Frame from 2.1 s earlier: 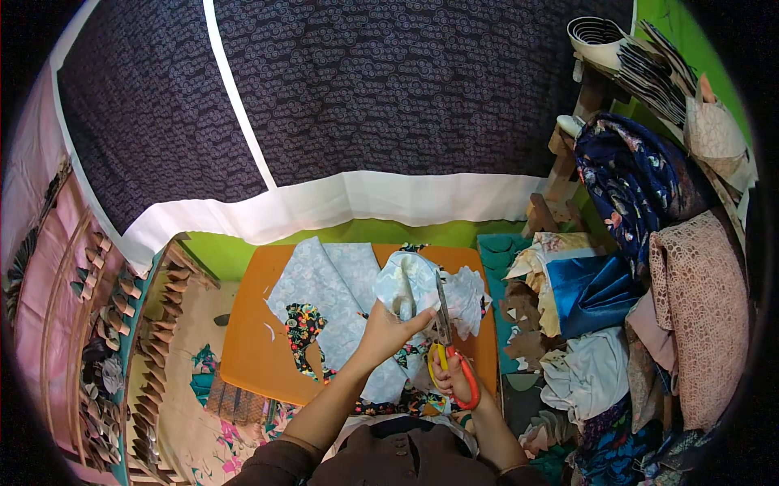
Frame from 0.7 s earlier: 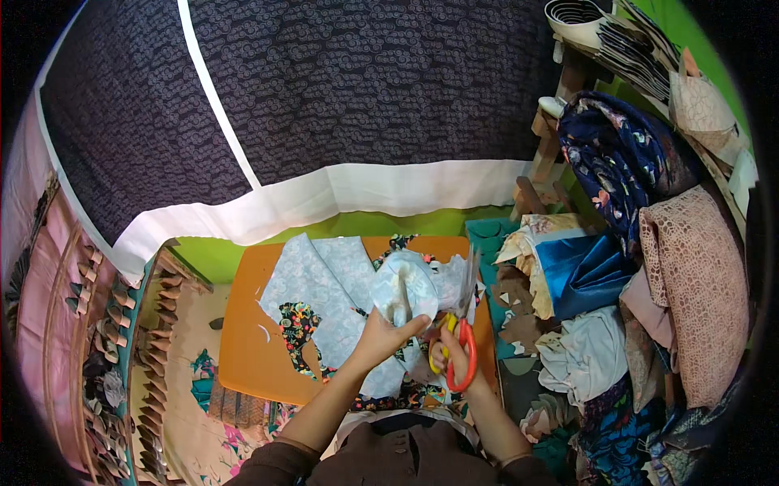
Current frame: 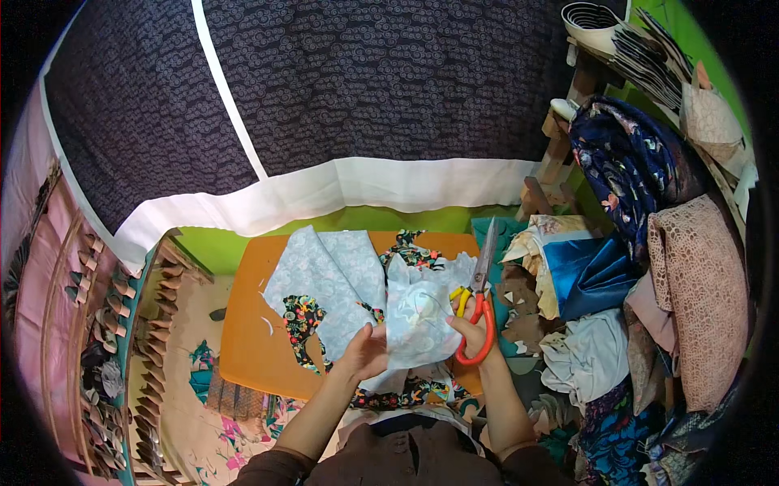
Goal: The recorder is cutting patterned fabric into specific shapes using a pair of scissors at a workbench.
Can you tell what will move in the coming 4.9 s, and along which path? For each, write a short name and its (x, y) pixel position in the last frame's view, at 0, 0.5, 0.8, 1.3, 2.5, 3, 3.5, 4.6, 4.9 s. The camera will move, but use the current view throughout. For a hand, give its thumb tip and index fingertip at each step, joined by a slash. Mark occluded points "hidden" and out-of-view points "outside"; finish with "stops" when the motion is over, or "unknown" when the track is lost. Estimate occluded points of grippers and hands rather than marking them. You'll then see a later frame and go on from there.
scissors with red and yellow handles: (477, 295) (437, 299) (436, 326) (447, 348) (430, 340) (438, 340) (444, 342) (447, 345) (449, 347)
small light blue patterned fabric piece: (420, 318) (386, 320) (358, 303) (374, 294) (361, 281) (377, 280) (394, 283) (405, 297) (409, 301)
left hand: (365, 325)/(409, 320) (381, 315)/(387, 313) (371, 305)/(364, 294) (400, 300)/(386, 288) (390, 291)/(375, 278) (407, 289)/(392, 277) (424, 295)/(405, 276) (427, 318)/(413, 285) (427, 324)/(416, 287)
right hand: (449, 322)/(455, 309) (424, 316)/(421, 316) (424, 340)/(434, 326) (454, 350)/(440, 356) (422, 353)/(419, 349) (437, 352)/(431, 356) (445, 356)/(438, 355) (456, 356)/(442, 365) (460, 358)/(443, 368)

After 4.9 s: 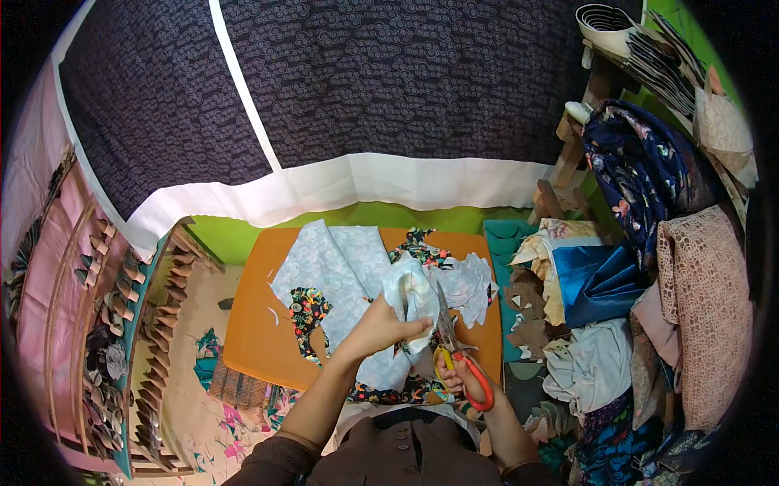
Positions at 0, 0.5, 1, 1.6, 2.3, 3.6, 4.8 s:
scissors with red and yellow handles: (449, 346) (451, 349) (445, 361) stops
small light blue patterned fabric piece: (411, 298) (410, 297) (400, 292) (388, 300) (401, 315) (412, 323) (411, 325)
left hand: (429, 322)/(420, 284) (432, 317)/(423, 292) (406, 295)/(403, 290) (400, 303)/(394, 297) (416, 319)/(410, 309) (424, 335)/(417, 322) (419, 317)/(416, 319)
right hand: (459, 358)/(442, 368) (451, 365)/(446, 366) (447, 376)/(440, 376) (441, 387)/(437, 385) (448, 371)/(438, 377) (454, 368)/(436, 382) (446, 374)/(433, 383)

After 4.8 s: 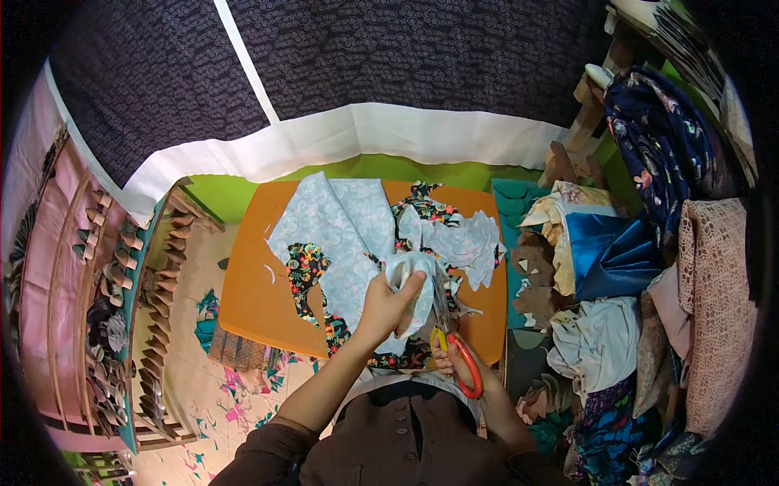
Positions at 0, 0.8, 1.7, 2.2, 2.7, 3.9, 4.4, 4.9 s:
small light blue patterned fabric piece: (414, 286) (412, 282) (411, 288) (412, 293) (411, 299) (426, 280) (417, 261) (414, 270)
left hand: (423, 277)/(419, 280) (425, 287)/(412, 258) (425, 296)/(407, 257) (426, 279)/(425, 287) (423, 294)/(416, 299) (410, 288)/(420, 298) (409, 275)/(417, 279) (416, 278)/(416, 276)
right hand: (449, 341)/(435, 350) (452, 340)/(437, 351) (455, 339)/(445, 351) (451, 342)/(443, 348) (457, 337)/(452, 353) (447, 328)/(448, 346) (446, 336)/(445, 351) (444, 340)/(441, 351)

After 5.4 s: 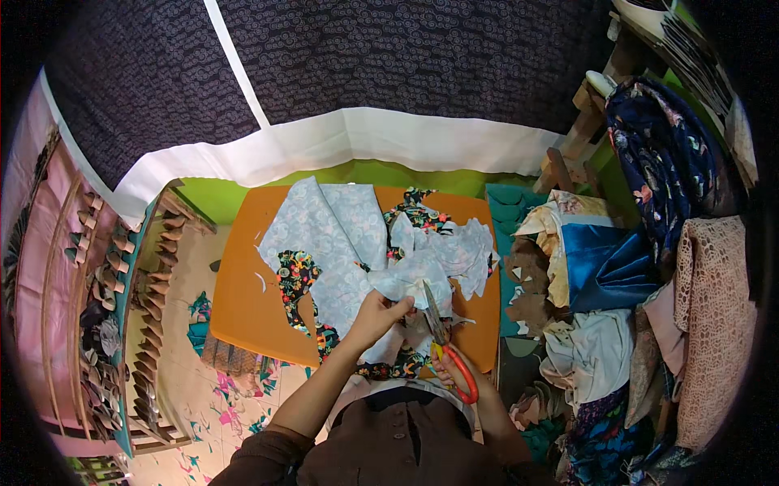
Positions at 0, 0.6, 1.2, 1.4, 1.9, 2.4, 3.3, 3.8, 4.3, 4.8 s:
scissors with red and yellow handles: (442, 341) (441, 345) (440, 348) (440, 351) (441, 354) (435, 354) stops
small light blue patterned fabric piece: (411, 278) (404, 278) (407, 284) (404, 286) (409, 295) (404, 299) (405, 304) (403, 315) stops
left hand: (411, 300)/(413, 296) (408, 299)/(409, 298) (413, 312)/(411, 303) (412, 313)/(410, 304) (406, 327)/(405, 316) (401, 333)/(406, 310) (400, 337)/(405, 308) (403, 343)/(407, 327) (407, 341)/(411, 322) (408, 346)/(403, 337)
right hand: (441, 353)/(434, 359) (445, 352)/(444, 369) (445, 356)/(437, 369) (444, 358)/(437, 370) (442, 364)/(441, 374) (441, 367)/(433, 372) (437, 366)/(433, 375) (439, 365)/(421, 376) (436, 363)/(425, 368) (433, 364)/(429, 371)

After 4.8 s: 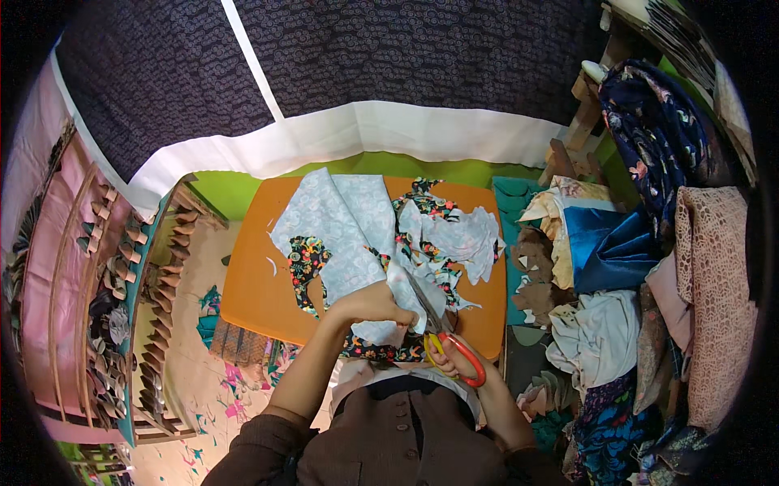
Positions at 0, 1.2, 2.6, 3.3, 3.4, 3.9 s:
scissors with red and yellow handles: (439, 330) (437, 327) (365, 314) (354, 314) stops
small light blue patterned fabric piece: (410, 294) (416, 276) (353, 282) stops
left hand: (415, 320)/(410, 313) (409, 279)/(409, 275) (350, 273)/(346, 279) stops
right hand: (439, 341)/(436, 350) (438, 330)/(435, 344) (353, 326)/(358, 326) (356, 314)/(344, 327) (355, 313)/(342, 327) (357, 309)/(339, 321)

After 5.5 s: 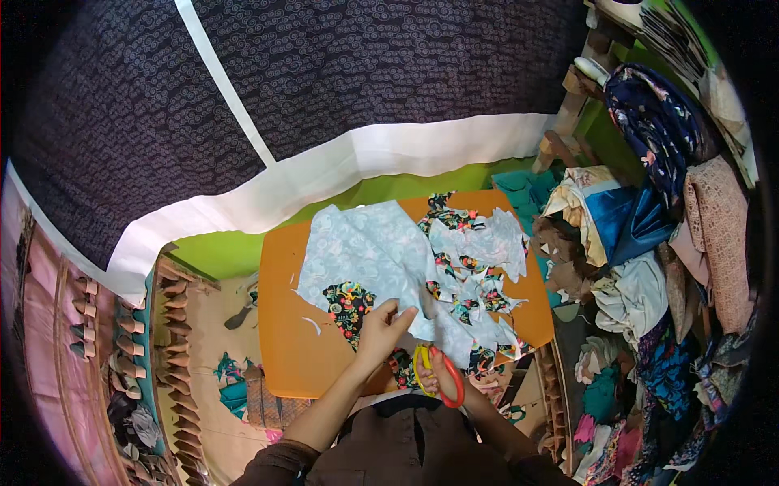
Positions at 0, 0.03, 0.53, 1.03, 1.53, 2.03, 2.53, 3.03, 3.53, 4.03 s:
scissors with red and yellow handles: (430, 349) (430, 347) (429, 344) (429, 347) (432, 351) (436, 351) (439, 353) (444, 355) stops
small light blue patterned fabric piece: (421, 320) (421, 318) (416, 313) (413, 315) (417, 318) (422, 324) (421, 327) (424, 333) (423, 333) (423, 339)
right hand: (437, 349)/(418, 366) (438, 348)/(417, 364) (436, 348)/(420, 364) (437, 355)/(423, 367) (443, 352)/(427, 372) (447, 351)/(424, 365) (447, 354)/(436, 368) (445, 359)/(440, 368) (448, 361)/(442, 369) (446, 363)/(446, 372)

